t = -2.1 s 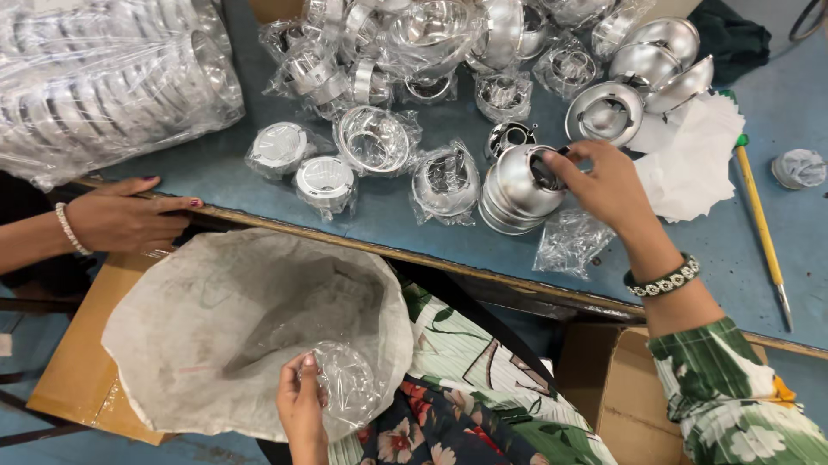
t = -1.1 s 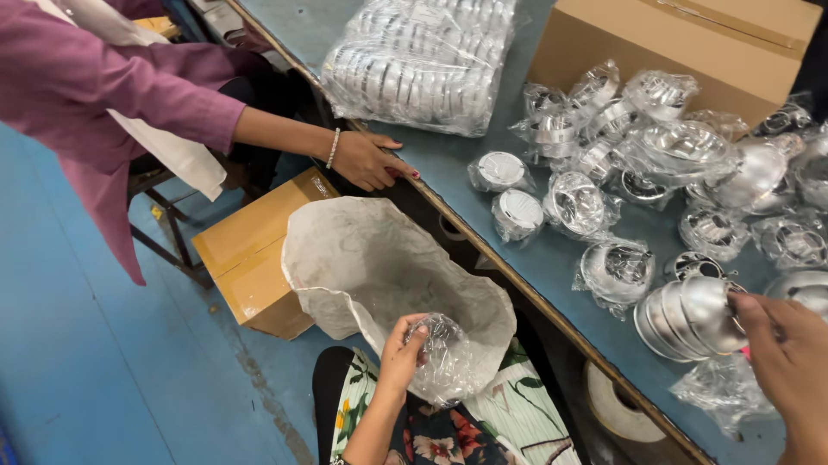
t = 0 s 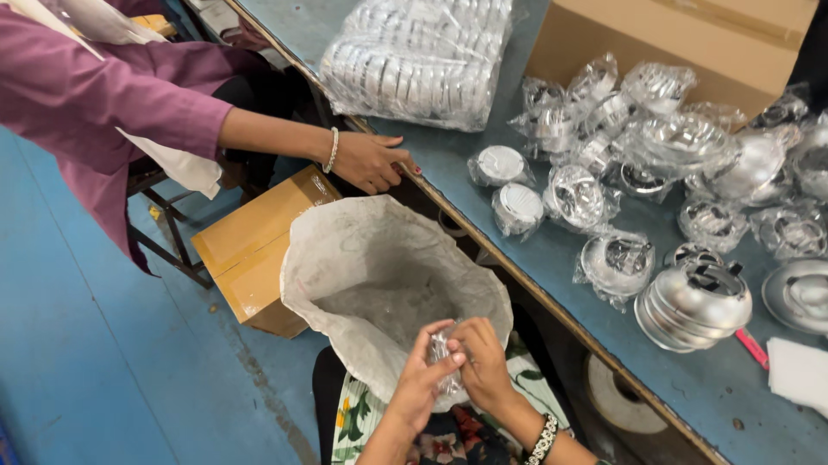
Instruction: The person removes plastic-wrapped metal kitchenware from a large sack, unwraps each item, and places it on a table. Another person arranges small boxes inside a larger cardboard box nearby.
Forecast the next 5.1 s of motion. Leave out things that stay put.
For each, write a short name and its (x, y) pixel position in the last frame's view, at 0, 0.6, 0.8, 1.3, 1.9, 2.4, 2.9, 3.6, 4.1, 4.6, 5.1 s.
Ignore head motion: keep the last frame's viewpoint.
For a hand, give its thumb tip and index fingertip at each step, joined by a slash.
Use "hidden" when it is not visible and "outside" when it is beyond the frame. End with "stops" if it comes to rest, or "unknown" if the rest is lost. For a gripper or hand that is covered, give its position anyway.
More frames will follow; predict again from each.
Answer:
clear plastic wrapper: (445, 360) (414, 307) (414, 307) hidden hidden hidden hidden hidden hidden hidden hidden
clear plastic wrapper: (448, 351) (419, 311) (419, 311) hidden hidden hidden hidden hidden hidden hidden hidden
pink box cutter: (752, 347) (752, 347) (752, 347) (752, 347) (752, 347) (752, 347) (741, 319) (374, 263) (265, 245) hidden hidden
silver metal dome: (616, 265) (616, 265) (616, 265) (616, 265) (616, 265) (616, 265) (616, 265) (616, 265) (616, 265) (616, 265) (600, 249)
clear plastic wrapper: (613, 269) (613, 269) (613, 269) (613, 269) (613, 269) (613, 269) (613, 269) (613, 269) (613, 269) (613, 269) (596, 252)
left hand: (460, 355)/(453, 324) (423, 337)/(408, 303) (428, 347)/(418, 324) (428, 390)/(422, 378) (432, 390)/(426, 379) (436, 388)/(433, 374) (459, 337)/(461, 327) (381, 288)/(389, 282) (272, 258)/(272, 251) (423, 322)/(431, 318) (447, 356)/(453, 348)
right hand: (452, 342)/(455, 336) (511, 374)/(509, 364) (491, 383)/(488, 374) (451, 404)/(446, 386) (456, 400)/(453, 388) (763, 330)/(767, 332) (735, 345)/(740, 332) (500, 347)/(504, 309) (526, 361)/(518, 345) (596, 316)/(631, 277) (584, 274)/(608, 211)

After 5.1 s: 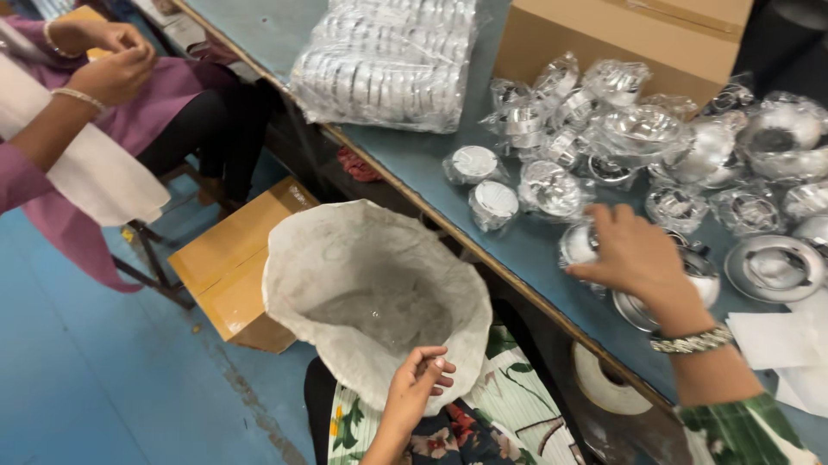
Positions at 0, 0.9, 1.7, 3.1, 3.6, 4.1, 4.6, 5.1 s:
silver metal dome: (585, 249) (520, 291) (448, 366) (431, 361) (414, 323) (446, 337) (540, 334) (699, 263)
clear plastic wrapper: (581, 253) (513, 290) (449, 374) (458, 356) (432, 316) (426, 335) (401, 318) (401, 318)
left hand: (440, 361)/(446, 354) (458, 337)/(447, 300) (447, 359)/(448, 349) (428, 335)/(431, 330) (395, 308)/(402, 300) (413, 323)/(407, 312) (420, 379)/(413, 343) (427, 395)/(421, 370)
right hand: (570, 275)/(590, 212) (575, 284)/(530, 263) (456, 374)/(454, 339) (491, 327)/(479, 332) (472, 328)/(476, 306) (474, 324)/(460, 331) (562, 376)/(575, 330) (691, 298)/(716, 253)

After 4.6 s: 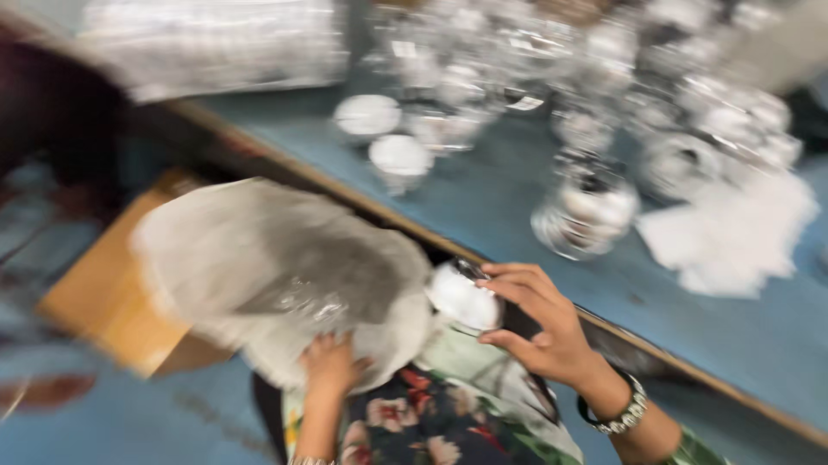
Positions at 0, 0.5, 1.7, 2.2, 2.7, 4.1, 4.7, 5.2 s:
white woven sack: (282, 282) (292, 292) (294, 278) (284, 296) (292, 284) (244, 303) stops
stack of silver domes: (586, 213) (586, 213) (642, 259) (647, 206) (666, 203) (625, 224) stops
silver metal dome: (463, 296) (605, 183) (668, 252) (671, 201) (694, 199) (651, 217) stops
silver metal dome: hidden hidden hidden hidden hidden (400, 294) (367, 310) (390, 322)
clear plastic wrapper: hidden hidden hidden hidden hidden (399, 289) (360, 309) (390, 328)
left hand: (367, 354)/(352, 321) (379, 365)/(369, 342) (382, 358)/(376, 332) (373, 363)/(367, 344) (376, 352)/(371, 334) (432, 339)/(375, 264) (323, 334)/(355, 289) (383, 329)/(379, 296)
right hand: (491, 333)/(496, 284) (601, 221)/(617, 170) (639, 297)/(681, 261) (643, 243)/(696, 192) (652, 198)/(704, 161) (427, 308)/(412, 259) (476, 194)/(507, 148) (387, 330)/(379, 318)

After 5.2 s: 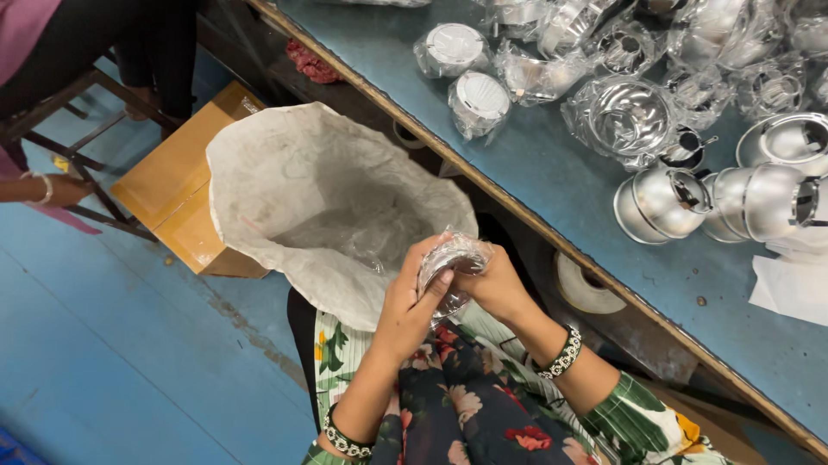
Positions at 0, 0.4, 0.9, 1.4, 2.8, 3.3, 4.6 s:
silver metal dome: (452, 265) (449, 266) (434, 273) (452, 254) (430, 255) (406, 254) (434, 276)
clear plastic wrapper: (450, 271) (447, 273) (432, 274) (457, 247) (446, 245) (427, 246) (453, 270)
left hand: (448, 270)/(447, 237) (444, 269)/(444, 242) (428, 272)/(418, 240) (443, 281)/(411, 229) (451, 285)/(430, 271) (425, 285)/(404, 264) (417, 293)/(410, 261)
right hand: (444, 273)/(437, 260) (440, 272)/(438, 264) (442, 273)/(440, 243) (473, 272)/(458, 234) (496, 223)/(482, 229) (520, 223)/(517, 212) (460, 290)/(457, 238)

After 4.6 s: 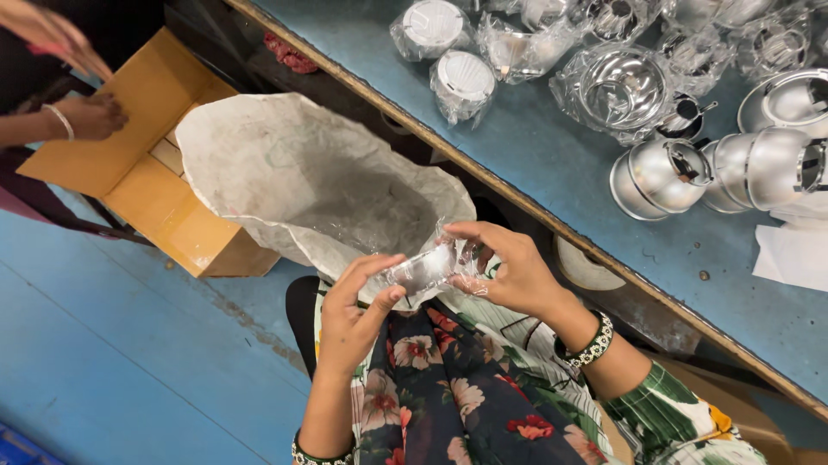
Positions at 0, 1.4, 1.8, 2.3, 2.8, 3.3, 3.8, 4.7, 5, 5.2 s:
silver metal dome: (422, 270) (741, 171) (699, 166) (691, 167) (684, 168) stops
clear plastic wrapper: (442, 262) (373, 252) (376, 264) (366, 227) hidden hidden hidden hidden hidden hidden
silver metal dome: (620, 89) (620, 89) (620, 89) (610, 76) (666, 25) (451, 233) (444, 240) (448, 263) (446, 279) (423, 271)
clear plastic wrapper: (612, 92) (612, 92) (612, 92) (604, 78) (659, 31) (457, 227) (447, 234) (449, 257) (454, 272) (450, 250)
left hand: (407, 287)/(398, 255) (374, 262)/(366, 249) (374, 272)/(368, 260) (372, 260)/(347, 242) (403, 254)/(388, 236) (448, 263)/(432, 230) (457, 273)/(432, 245) (475, 308)/(422, 232) (473, 306)/(428, 233) (460, 299)/(404, 237)
right hand: (452, 281)/(446, 229) (781, 161)/(788, 138) (729, 138)/(745, 121) (603, 144)/(617, 94) (687, 129)/(699, 95) (491, 252)/(479, 221) (464, 256)/(468, 227) (477, 238)/(468, 248) (469, 255)/(471, 255) (509, 230)/(504, 239)

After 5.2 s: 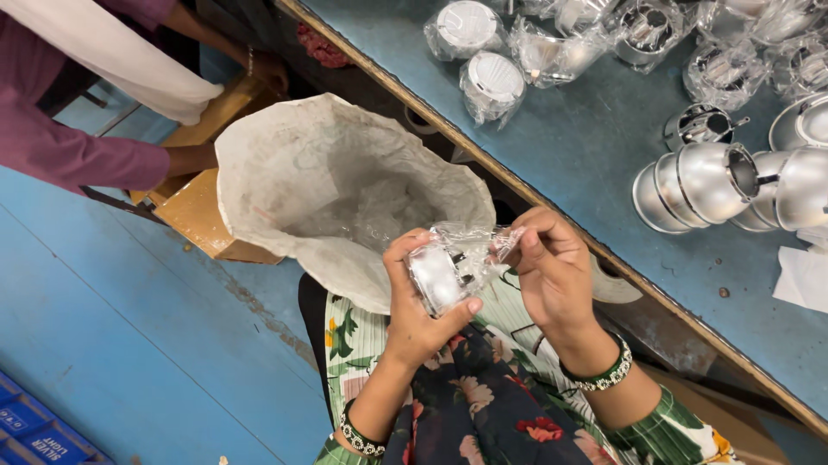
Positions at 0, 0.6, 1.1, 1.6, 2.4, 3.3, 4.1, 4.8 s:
silver metal dome: (441, 275) (454, 275) (448, 265) (474, 269) (487, 257) (757, 161) stops
clear plastic wrapper: (468, 254) (460, 266) (460, 252) (479, 257) (375, 235) (408, 220) hidden hidden
plastic-wrapped silver dome: hidden outside outside outside outside outside (667, 28) (487, 251)
left hand: (477, 305)/(423, 240) (474, 297)/(445, 238) (469, 295)/(446, 231) (487, 308)/(472, 235) (341, 237)/(337, 242) (406, 264)/(388, 236) (405, 268)/(404, 253) (479, 269)/(476, 234)
right hand: (530, 236)/(524, 245) (482, 253)/(471, 237) (485, 277)/(476, 209) (486, 270)/(472, 247) (516, 279)/(502, 237) (711, 201)/(819, 124) (657, 56)/(688, 27) (517, 291)/(491, 230)

